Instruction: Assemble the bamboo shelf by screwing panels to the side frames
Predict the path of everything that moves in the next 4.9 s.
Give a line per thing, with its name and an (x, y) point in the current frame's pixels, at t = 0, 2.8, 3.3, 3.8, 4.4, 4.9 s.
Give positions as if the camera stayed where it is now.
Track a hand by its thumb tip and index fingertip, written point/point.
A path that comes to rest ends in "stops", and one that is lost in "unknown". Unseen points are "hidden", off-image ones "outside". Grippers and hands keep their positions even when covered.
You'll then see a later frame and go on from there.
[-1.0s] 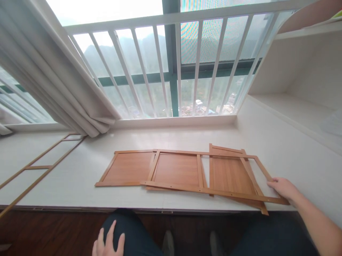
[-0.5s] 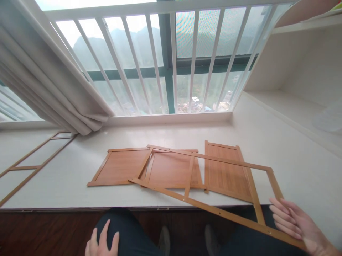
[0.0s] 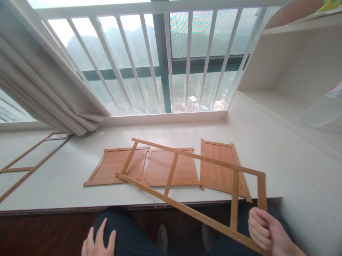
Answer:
bamboo ladder-shaped side frame: (192, 185) (207, 159) (188, 159) (194, 161) (225, 158) (236, 154)
small bamboo shelf panel: (222, 168) (222, 168) (222, 168) (222, 168) (174, 158) (185, 166)
right hand: (254, 208)/(264, 228) (202, 206)/(211, 222) (186, 211)/(195, 224) (199, 210)/(207, 225) (222, 202)/(231, 217) (234, 199)/(238, 216)

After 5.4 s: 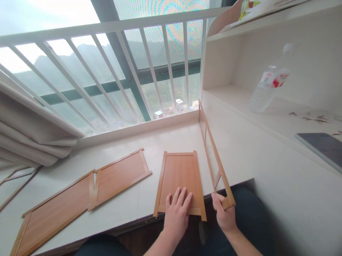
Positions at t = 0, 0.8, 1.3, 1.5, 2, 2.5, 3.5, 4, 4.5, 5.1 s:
bamboo ladder-shaped side frame: (212, 151) (212, 151) (211, 151) (211, 151) (211, 148) (209, 149) (208, 147) (204, 149) (199, 152) (198, 149)
small bamboo shelf panel: (181, 182) (158, 186) (155, 182) (163, 182) (173, 183) (171, 184) (166, 185) (167, 171) (156, 171) (151, 176)
left hand: (182, 212)/(192, 194) (132, 205)/(130, 210) (127, 188)/(126, 191) (132, 185)/(132, 188) (136, 179)/(140, 183) (127, 187)/(105, 183) (204, 177)/(214, 160) (197, 172)/(215, 161) (194, 170)/(206, 161) (191, 169)/(203, 160)
right hand: (213, 194)/(218, 210) (211, 193)/(217, 208) (209, 194)/(210, 195) (208, 194)/(208, 185) (208, 193)/(206, 187) (206, 191)/(203, 188) (208, 191)/(204, 181) (205, 193)/(202, 181) (195, 192)/(193, 180) (192, 195)/(195, 181)

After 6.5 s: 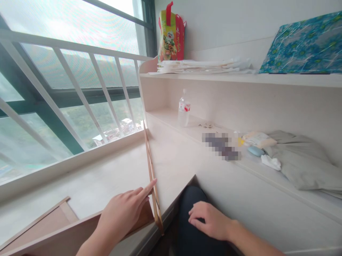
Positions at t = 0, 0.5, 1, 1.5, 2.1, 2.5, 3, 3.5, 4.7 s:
bamboo ladder-shaped side frame: (152, 174) (152, 173) (152, 174) (153, 175) (153, 176) (153, 176) (152, 176) (154, 172) (154, 167)
small bamboo shelf panel: (92, 233) (91, 233) (85, 237) (85, 238) (86, 245) (85, 248) (85, 248) (96, 237) (105, 229)
small dark screw: hidden hidden hidden (217, 119) (165, 200) (158, 197) (156, 197) (161, 194) hidden
left hand: (141, 197)/(154, 180) (141, 197)/(154, 179) (143, 198)/(154, 180) (145, 197)/(155, 180) (147, 203)/(156, 184) (147, 204)/(156, 185) (149, 204)/(157, 183) (151, 200)/(159, 178) (167, 194)/(163, 176)
right hand: (193, 220)/(191, 227) (220, 130)/(220, 130) (219, 134)/(219, 132) (219, 122)/(218, 121) (167, 192)/(169, 201) (162, 190)/(163, 198) (160, 194)/(160, 200) (163, 190)/(162, 195) (166, 193)/(164, 190)

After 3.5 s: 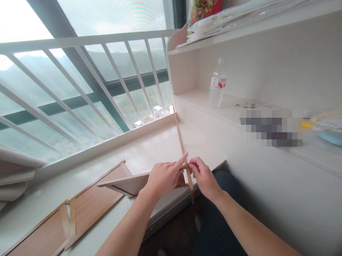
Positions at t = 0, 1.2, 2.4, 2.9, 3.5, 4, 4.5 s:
small bamboo shelf panel: (142, 184) (147, 181) (141, 180) (142, 180) (141, 181) (141, 183) (147, 178)
metal hex key: hidden hidden hidden hidden (259, 77) (205, 136) (200, 150)
left hand: (180, 170)/(187, 153) (194, 168)/(190, 152) (192, 164)/(189, 152) stops
right hand: (190, 164)/(189, 167) (193, 167)/(191, 165) (264, 107)/(261, 105) (262, 105)/(268, 104) (261, 77)/(261, 79) (206, 136)/(205, 136) (202, 148)/(205, 147)

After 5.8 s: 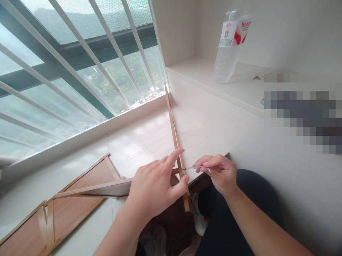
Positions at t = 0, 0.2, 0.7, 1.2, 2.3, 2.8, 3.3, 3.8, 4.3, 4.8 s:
metal hex key: (196, 168) (197, 166) (196, 168) (199, 156) (195, 167) (197, 170) (196, 169) (195, 167) (196, 164) (194, 166)
right hand: (202, 169)/(206, 169) (200, 169)/(204, 169) (203, 170)/(203, 171) (203, 159)/(207, 156) (202, 168)/(201, 172) (199, 163)/(204, 170) (198, 160)/(201, 167) (198, 167)/(202, 171) (200, 168)/(202, 167) (198, 169)/(196, 169)

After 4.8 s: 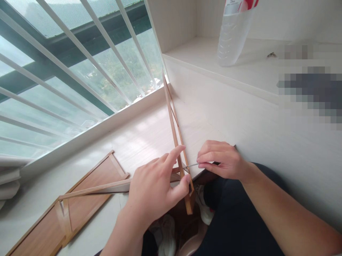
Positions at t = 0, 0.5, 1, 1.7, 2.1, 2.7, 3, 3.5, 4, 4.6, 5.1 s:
right hand: (200, 167)/(199, 167) (201, 168)/(198, 168) (204, 167)/(200, 169) (200, 170)/(199, 167) (198, 170)/(202, 175) (196, 170)/(195, 169) (198, 167)/(196, 165) (197, 166)/(195, 166) (197, 171)/(193, 170) (199, 169)/(198, 169) (196, 169)/(193, 168)

